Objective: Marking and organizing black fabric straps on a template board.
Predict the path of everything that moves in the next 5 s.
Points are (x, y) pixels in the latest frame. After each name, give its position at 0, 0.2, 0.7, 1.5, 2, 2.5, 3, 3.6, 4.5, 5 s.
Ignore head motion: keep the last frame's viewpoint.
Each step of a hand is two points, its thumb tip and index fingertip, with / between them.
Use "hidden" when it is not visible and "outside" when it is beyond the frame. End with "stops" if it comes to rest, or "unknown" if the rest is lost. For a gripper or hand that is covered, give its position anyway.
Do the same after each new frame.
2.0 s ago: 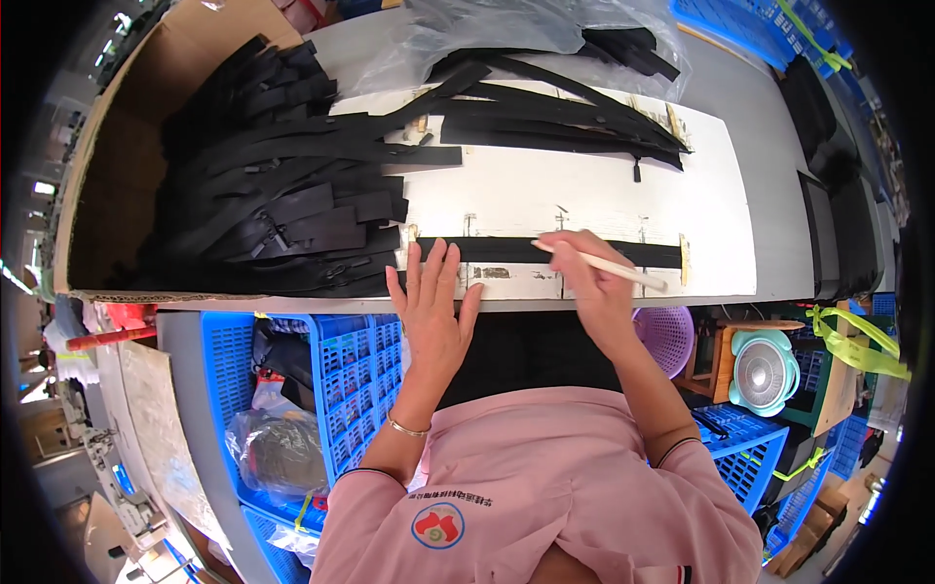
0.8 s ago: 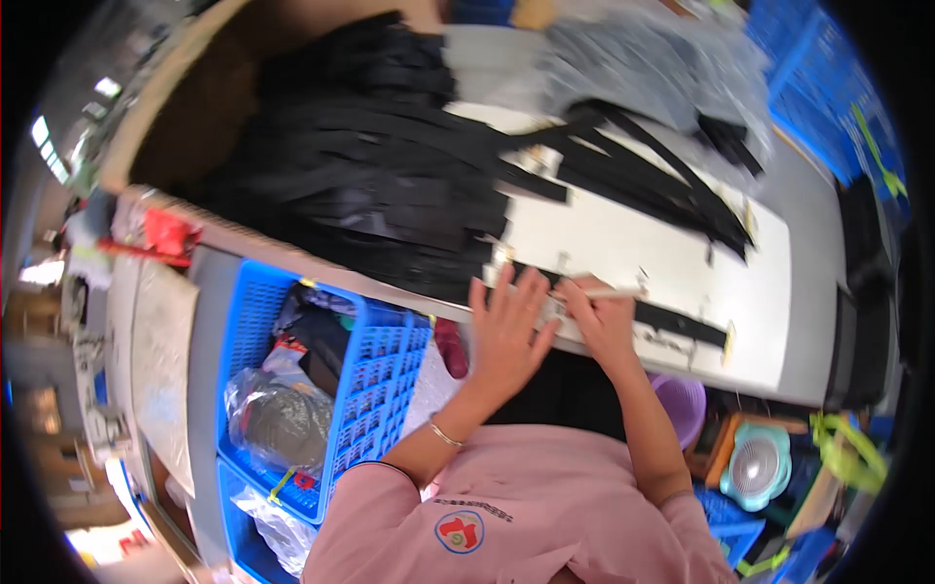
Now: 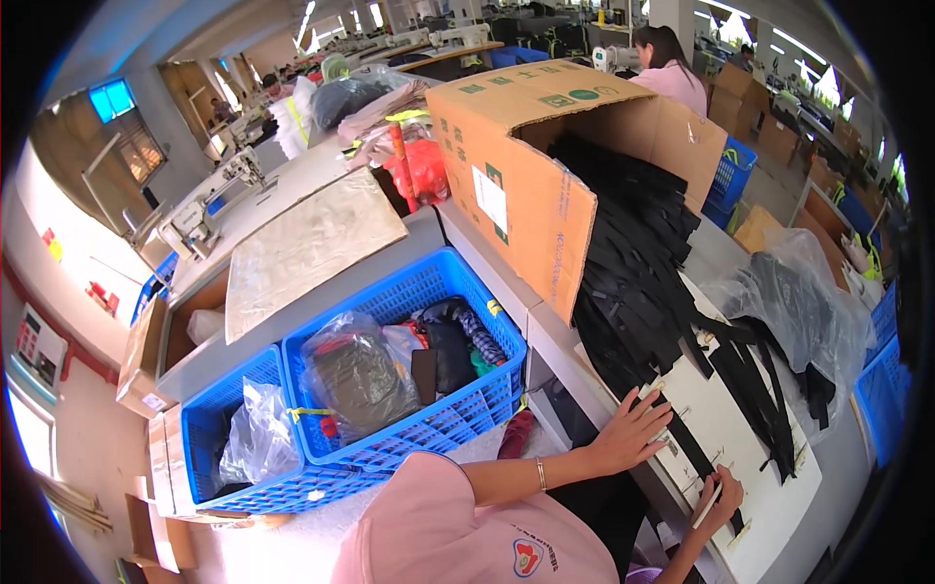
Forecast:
white marking pencil: (707, 505) (709, 501) (709, 517) (722, 495) (720, 499) (719, 499) (746, 531) (742, 531) (748, 545) (749, 544)
black zipper strap: (697, 457) (697, 455) (699, 471) (691, 471) (692, 472) (693, 472) (696, 473) (691, 475) (712, 446) (720, 438)
left hand: (659, 445)/(670, 413) (668, 447)/(678, 414) (703, 480)/(703, 477) (691, 471)/(697, 466) unknown
right hand: (709, 483)/(720, 469) (711, 479)/(721, 467) (713, 490)/(722, 478) (715, 474)/(708, 475) (713, 474)/(707, 476) (708, 479)/(700, 485) (742, 512)/(731, 511) (738, 510)/(729, 511) (744, 526)/(733, 526) (746, 523)/(734, 524)

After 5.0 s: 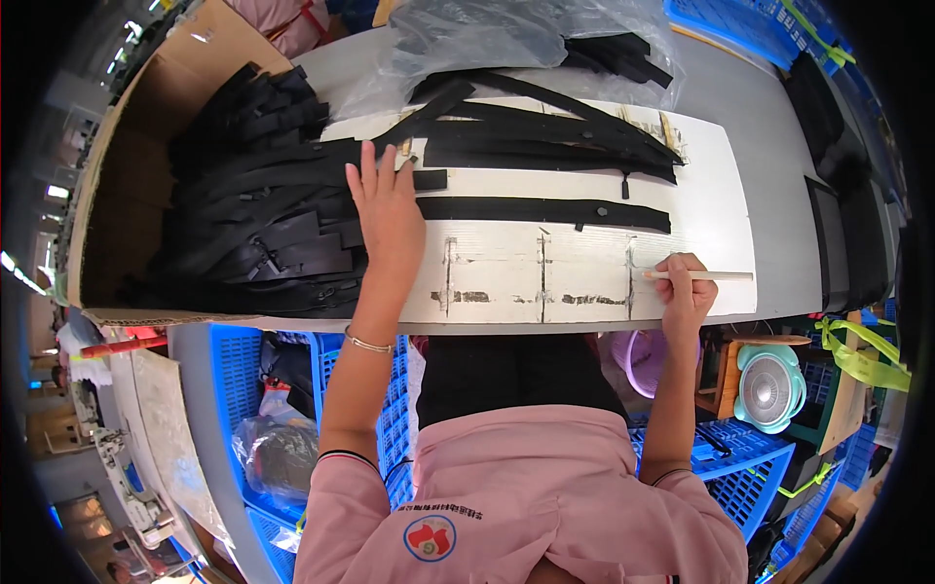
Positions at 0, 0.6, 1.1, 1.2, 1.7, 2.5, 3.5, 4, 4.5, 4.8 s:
white marking pencil: (700, 276) (689, 301) (641, 340) (640, 345) (663, 340) (666, 332) (511, 264) (505, 271) (604, 266) (598, 266)
black zipper strap: (339, 181) (515, 258) (506, 259) (514, 262) (536, 268) (518, 278) (514, 281) (521, 280) stops
left hand: (403, 191)/(412, 165) (577, 281)/(570, 268) (588, 286)/(565, 273) (597, 284)/(573, 272) (553, 287)/(549, 256) (482, 321)/(439, 271) (487, 321)/(442, 272) (486, 320)/(443, 273) (487, 322)/(442, 271) (548, 343)/(521, 281)
right hand: (673, 258)/(659, 270) (669, 269)/(661, 255) (625, 317)/(639, 289) (621, 322)/(640, 292) (655, 308)/(668, 282) (667, 290)/(669, 267) (469, 261)/(469, 261) (465, 277)/(467, 284) (568, 253)/(559, 261) (562, 255)/(555, 262)

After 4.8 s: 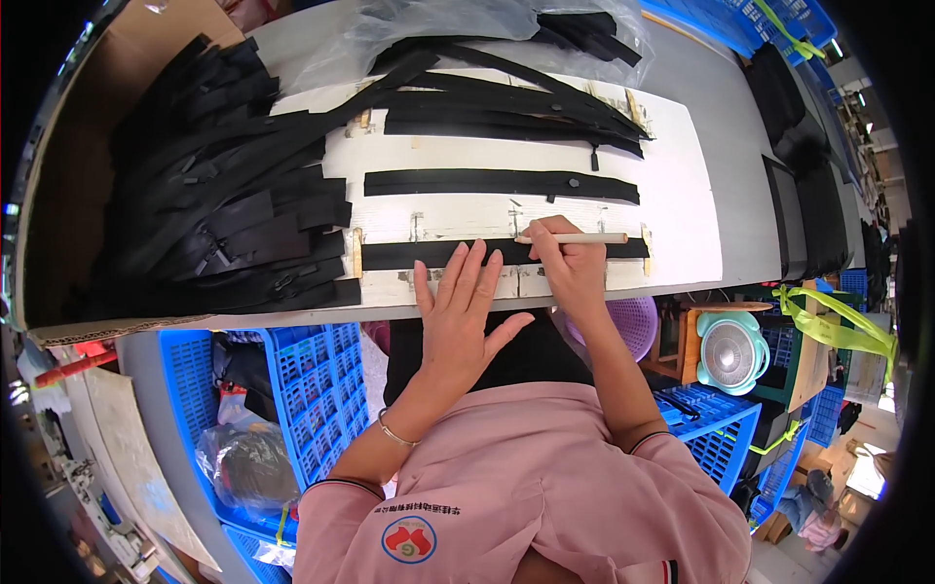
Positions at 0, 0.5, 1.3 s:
white marking pencil: (573, 238) (569, 242) (658, 243)
right hand: (536, 228)/(527, 235) (532, 238)/(528, 253) (628, 230)/(614, 241)

